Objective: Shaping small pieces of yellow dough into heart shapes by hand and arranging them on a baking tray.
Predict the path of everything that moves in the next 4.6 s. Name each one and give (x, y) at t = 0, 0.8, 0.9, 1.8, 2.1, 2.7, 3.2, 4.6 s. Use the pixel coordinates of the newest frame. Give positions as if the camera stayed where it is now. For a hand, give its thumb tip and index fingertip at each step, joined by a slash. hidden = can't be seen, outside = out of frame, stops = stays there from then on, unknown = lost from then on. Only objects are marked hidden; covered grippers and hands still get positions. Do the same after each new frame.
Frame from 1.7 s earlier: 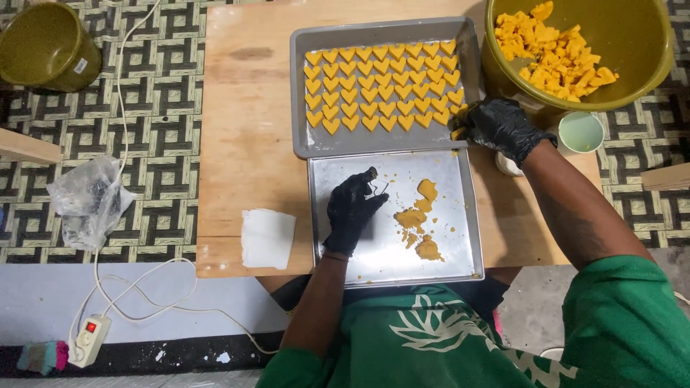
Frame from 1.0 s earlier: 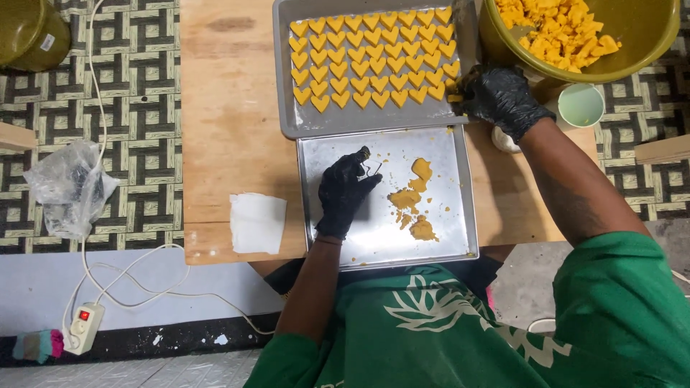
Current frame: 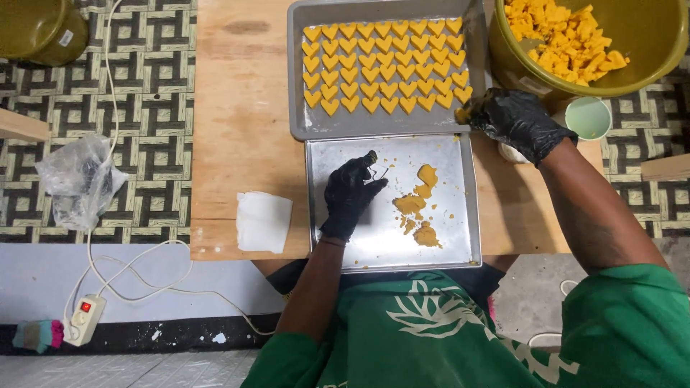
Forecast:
metal heart-shaped cutter: (378, 174) (376, 174) (376, 173) (375, 170) (344, 157) (344, 147) (344, 145) (386, 168)
yellow dough lump: (427, 175) (423, 172) (422, 171) (421, 179) (424, 180) (430, 182) (435, 183) (445, 185)
left hand: (389, 180)/(374, 161) (387, 184)/(374, 159) (387, 181)/(373, 157) (385, 176)/(368, 155) (354, 158)/(336, 148) (355, 145)/(341, 147) (356, 146)/(342, 145) (397, 182)/(380, 155)
right hand: (469, 124)/(475, 116) (425, 198)/(408, 175) (431, 192)/(417, 171) (424, 184)/(408, 173) (386, 172)/(379, 160) (393, 178)/(393, 168) (379, 246)/(368, 230) (444, 155)/(426, 156)

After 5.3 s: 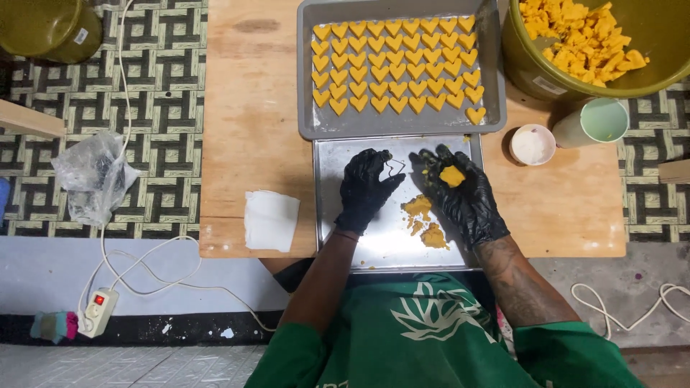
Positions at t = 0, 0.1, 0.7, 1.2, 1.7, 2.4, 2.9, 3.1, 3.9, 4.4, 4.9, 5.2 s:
yellow dough lump: (452, 176) (454, 176) (442, 165) (453, 178) (446, 182) (436, 187) (444, 187) (447, 187) (460, 187) (450, 182) (439, 176) (432, 169)
right hand: (456, 155)/(435, 144) (462, 148)/(435, 145) (442, 152)/(423, 142) (454, 158)/(437, 154) (447, 153)/(429, 139) (434, 170)/(424, 157) (438, 166)/(424, 155) (432, 168)/(427, 151) (478, 153)/(448, 154) (465, 157)/(446, 146) (437, 165)/(431, 150) (427, 158)/(429, 154)

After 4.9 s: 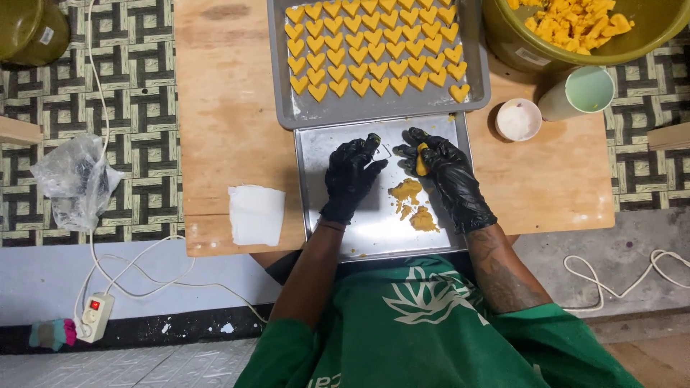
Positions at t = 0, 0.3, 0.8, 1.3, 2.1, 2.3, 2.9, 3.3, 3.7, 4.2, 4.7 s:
yellow dough lump: (422, 158) (413, 151) (395, 144) (390, 145) (399, 141) (410, 141) (400, 149) (396, 150) (395, 151) (392, 145) (411, 145)
left hand: (387, 164)/(377, 142) (386, 162)/(377, 150) (385, 162)/(375, 152) (380, 161)/(371, 156) (396, 161)/(383, 143) (398, 154)/(384, 144) (398, 162)/(381, 145) (395, 161)/(380, 145) (397, 161)/(381, 146) (397, 160)/(383, 144) (395, 168)/(382, 146)
right hand: (419, 147)/(413, 132) (408, 141)/(411, 137) (395, 140)/(392, 134) (396, 137)/(392, 134) (394, 137)/(393, 129) (405, 130)/(400, 127) (397, 143)/(398, 139) (396, 144)/(394, 139) (393, 144)/(392, 140) (394, 145)/(401, 144) (406, 133)/(411, 134)

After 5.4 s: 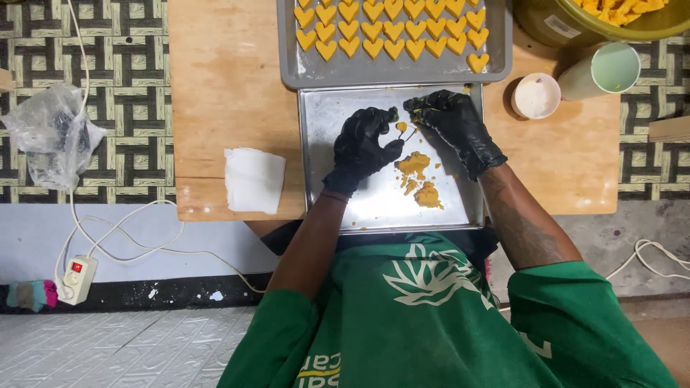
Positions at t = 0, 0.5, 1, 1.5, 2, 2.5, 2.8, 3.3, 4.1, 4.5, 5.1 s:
metal heart-shaped cutter: (404, 131) (405, 131) (403, 129) (404, 129) (403, 132) (391, 134) (393, 132) (401, 128) (408, 128) stops
yellow dough lump: (418, 115) (415, 126) (418, 115) (419, 115) hidden hidden hidden hidden (432, 125) (435, 119) (428, 125)
left hand: (401, 144)/(392, 125) (407, 143)/(397, 120) (405, 143)/(397, 118) (406, 142)/(401, 117) (405, 140)/(398, 117) (406, 142)/(394, 118) (402, 144)/(392, 121) (407, 140)/(401, 113) (409, 145)/(395, 128) (415, 127)/(404, 116) (407, 114)/(398, 122)
right hand: (415, 113)/(416, 104) (415, 120)/(410, 115) (413, 122)/(410, 115) (414, 117)/(413, 110) (421, 117)/(415, 111) (409, 141)/(412, 124) (420, 147)/(413, 126) (423, 154)/(422, 128) (429, 118)/(429, 114) stops

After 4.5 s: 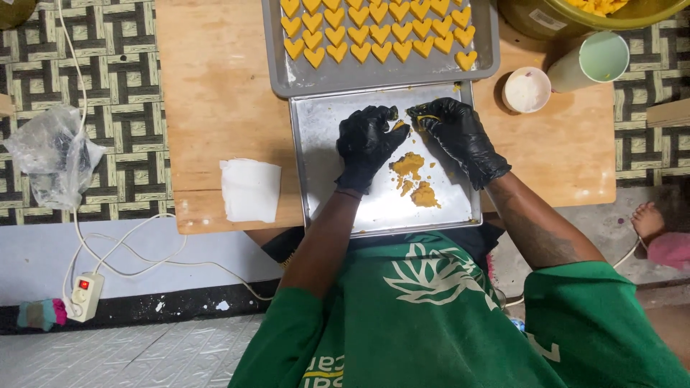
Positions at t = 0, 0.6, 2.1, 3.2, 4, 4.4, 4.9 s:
yellow dough lump: (426, 120) (419, 125) (405, 129) (427, 130) (425, 124) (408, 113) (406, 107)
left hand: (406, 128)/(394, 118) (397, 116)/(389, 125) (391, 127)/(385, 118) (418, 125)/(387, 129) (398, 117)/(386, 127) (397, 131)/(383, 122) (394, 129)/(385, 119)
right hand: (419, 119)/(419, 112) (417, 120)/(418, 113) (405, 118)/(409, 118) (420, 109)/(419, 114) (429, 113)/(423, 108) (411, 104)/(405, 101) (402, 104)/(399, 100)

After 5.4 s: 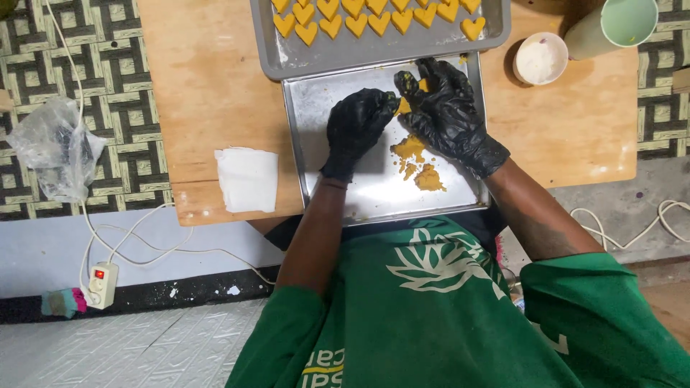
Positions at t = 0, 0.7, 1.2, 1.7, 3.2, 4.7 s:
metal heart-shaped cutter: (398, 106) (389, 109) (385, 111) (386, 110) hidden hidden
small molded yellow dough piece: (403, 106) (394, 107) (401, 107) (399, 105) (388, 111) (393, 111)
left hand: (395, 102)/(386, 107) (397, 104)/(378, 100) (396, 114)/(377, 98) (397, 112)/(384, 105) (370, 106)/(369, 97) (382, 107)/(373, 91)
right hand: (401, 118)/(397, 76) (397, 148)/(391, 91) (398, 123)/(423, 58) (401, 111)/(410, 72) (377, 146)/(379, 88) (401, 161)/(394, 107)

